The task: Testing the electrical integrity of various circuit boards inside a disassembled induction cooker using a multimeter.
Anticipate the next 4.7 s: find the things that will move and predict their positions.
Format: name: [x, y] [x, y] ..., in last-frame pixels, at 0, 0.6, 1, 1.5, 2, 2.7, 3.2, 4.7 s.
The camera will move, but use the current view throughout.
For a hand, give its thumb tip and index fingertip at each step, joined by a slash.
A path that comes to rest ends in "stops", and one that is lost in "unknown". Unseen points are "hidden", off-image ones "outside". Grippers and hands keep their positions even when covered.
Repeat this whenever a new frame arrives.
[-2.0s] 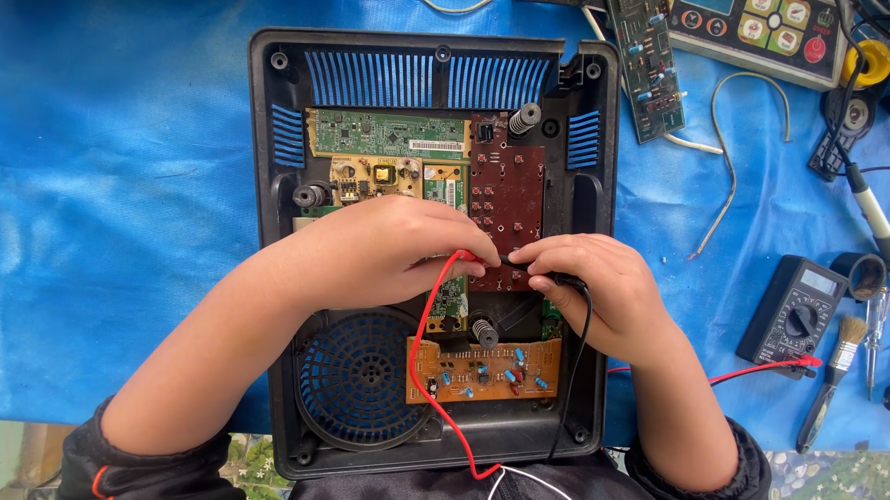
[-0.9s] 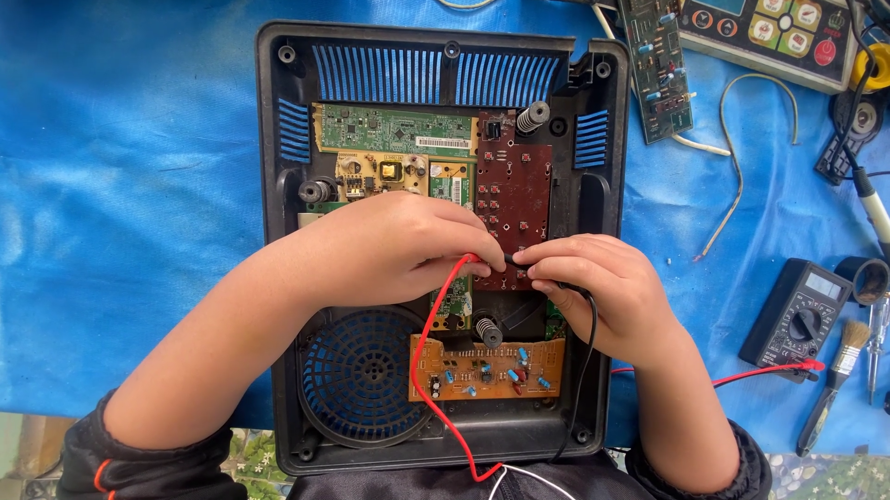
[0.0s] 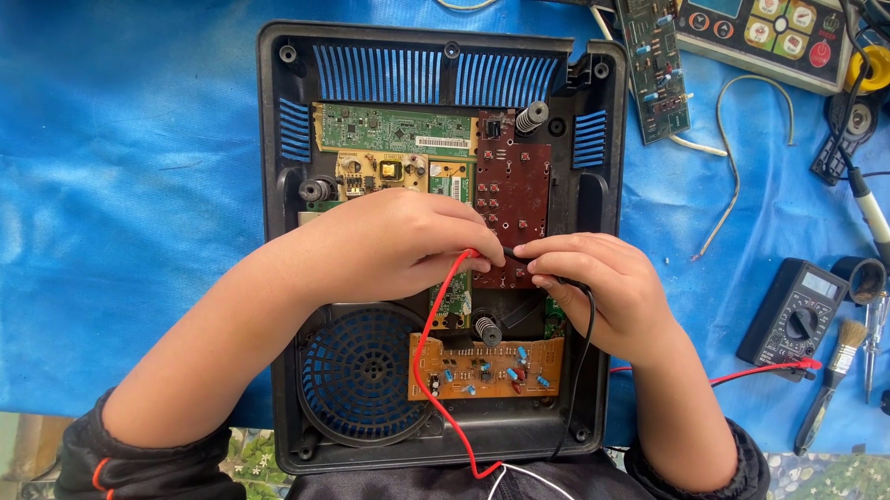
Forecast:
right hand: [535, 272]/[527, 269] [534, 270]/[524, 265] [537, 264]/[528, 259] [539, 261]/[533, 257] [531, 280]/[525, 280] [527, 283]/[514, 282] [527, 286]/[512, 285] [531, 280]/[514, 278]

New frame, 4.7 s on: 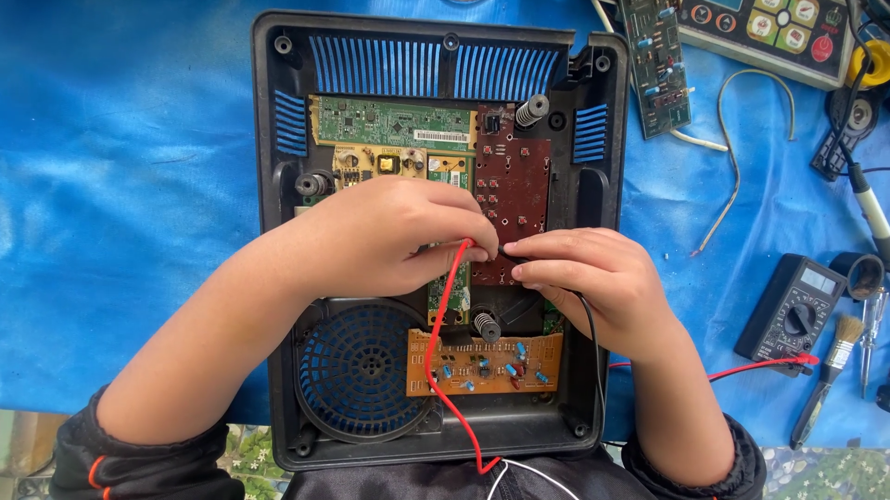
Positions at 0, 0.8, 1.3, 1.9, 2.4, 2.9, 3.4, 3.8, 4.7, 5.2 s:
black multimeter probe: [540, 275] [542, 268] [542, 268] [541, 268] [542, 268] stops
right hand: [529, 276]/[513, 274] [527, 268]/[512, 265] [526, 272]/[513, 267] [528, 271]/[512, 266] [526, 271]/[511, 264] [526, 272]/[512, 265] [526, 272]/[512, 265] [527, 271]/[511, 265] [539, 260]/[521, 254] [530, 266]/[517, 261]

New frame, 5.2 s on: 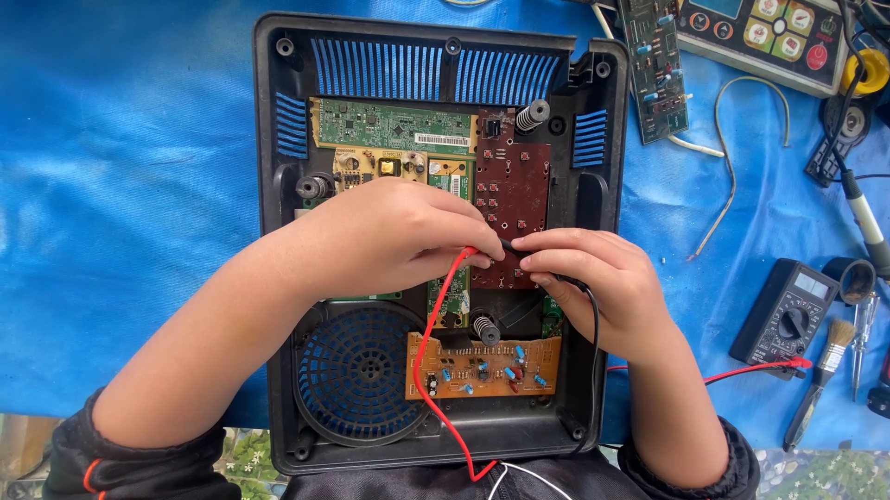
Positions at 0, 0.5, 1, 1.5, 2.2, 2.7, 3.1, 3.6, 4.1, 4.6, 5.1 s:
black multimeter probe: [547, 267] [545, 268] [554, 256] [554, 251] [553, 252] [554, 253] [553, 256] [550, 261] [548, 267] [548, 263] [548, 257]
left hand: [464, 247]/[496, 262] [463, 249]/[498, 262] [471, 247]/[494, 256] [474, 245]/[488, 254] [477, 246]/[491, 248] [476, 246]/[492, 246] [476, 248]/[493, 248] [476, 245]/[492, 249] [476, 243]/[489, 248] [476, 244]/[491, 247] [476, 238]/[495, 243]
right hand: [531, 270]/[518, 265] [529, 272]/[516, 267] [548, 263]/[533, 256] [552, 260]/[540, 247] [547, 264]/[537, 246] [542, 266]/[534, 248] [543, 267]/[533, 249] [542, 266]/[528, 259] [530, 265]/[521, 262] [527, 264]/[519, 258] [529, 259]/[519, 250]

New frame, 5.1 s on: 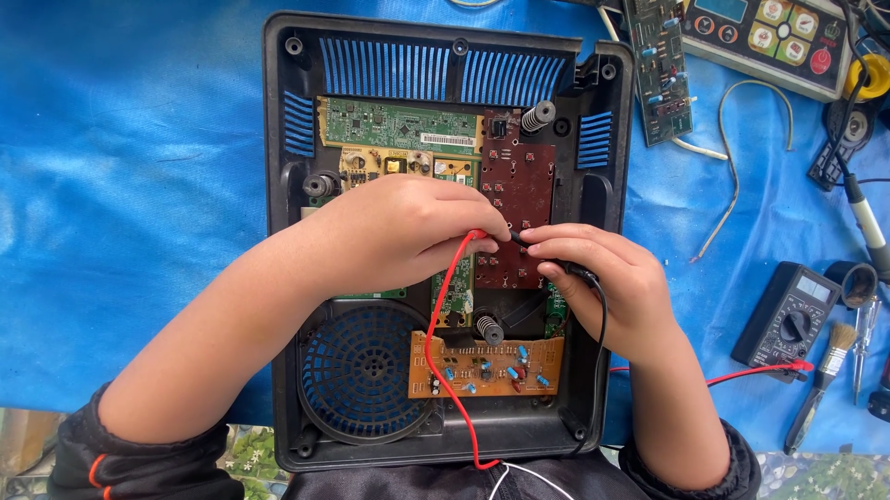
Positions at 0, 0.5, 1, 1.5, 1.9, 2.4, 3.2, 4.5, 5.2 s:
red multimeter probe: [477, 235] [477, 232] [478, 231] [460, 245] [450, 249] [448, 256] [446, 254] [446, 247] [444, 246]
black multimeter probe: [552, 257] [554, 251] [556, 247] [554, 254] [539, 261] stops
left hand: [481, 237]/[500, 242] [482, 238]/[497, 243] [487, 239]/[497, 245] [473, 250]/[492, 251] [463, 250]/[488, 253] [447, 254]/[492, 250] stops
right hand: [534, 259]/[524, 250] [541, 251]/[527, 243] [554, 245]/[544, 240] [545, 255]/[533, 247] [531, 268]/[516, 253] stops

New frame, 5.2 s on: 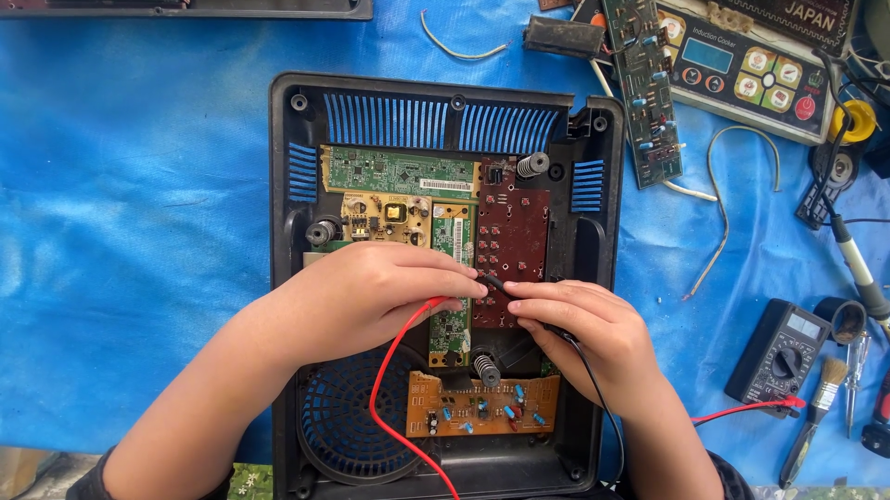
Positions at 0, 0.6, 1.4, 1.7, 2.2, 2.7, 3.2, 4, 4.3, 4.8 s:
red multimeter probe: [441, 299] [442, 300] [441, 305] [442, 313] [450, 315] [450, 316] [453, 305] stops
left hand: [451, 306]/[481, 292] [452, 304]/[485, 295] [450, 304]/[485, 298] [442, 305]/[482, 307] [446, 329]/[483, 331] [444, 332]/[483, 333] [443, 320]/[485, 321] stops

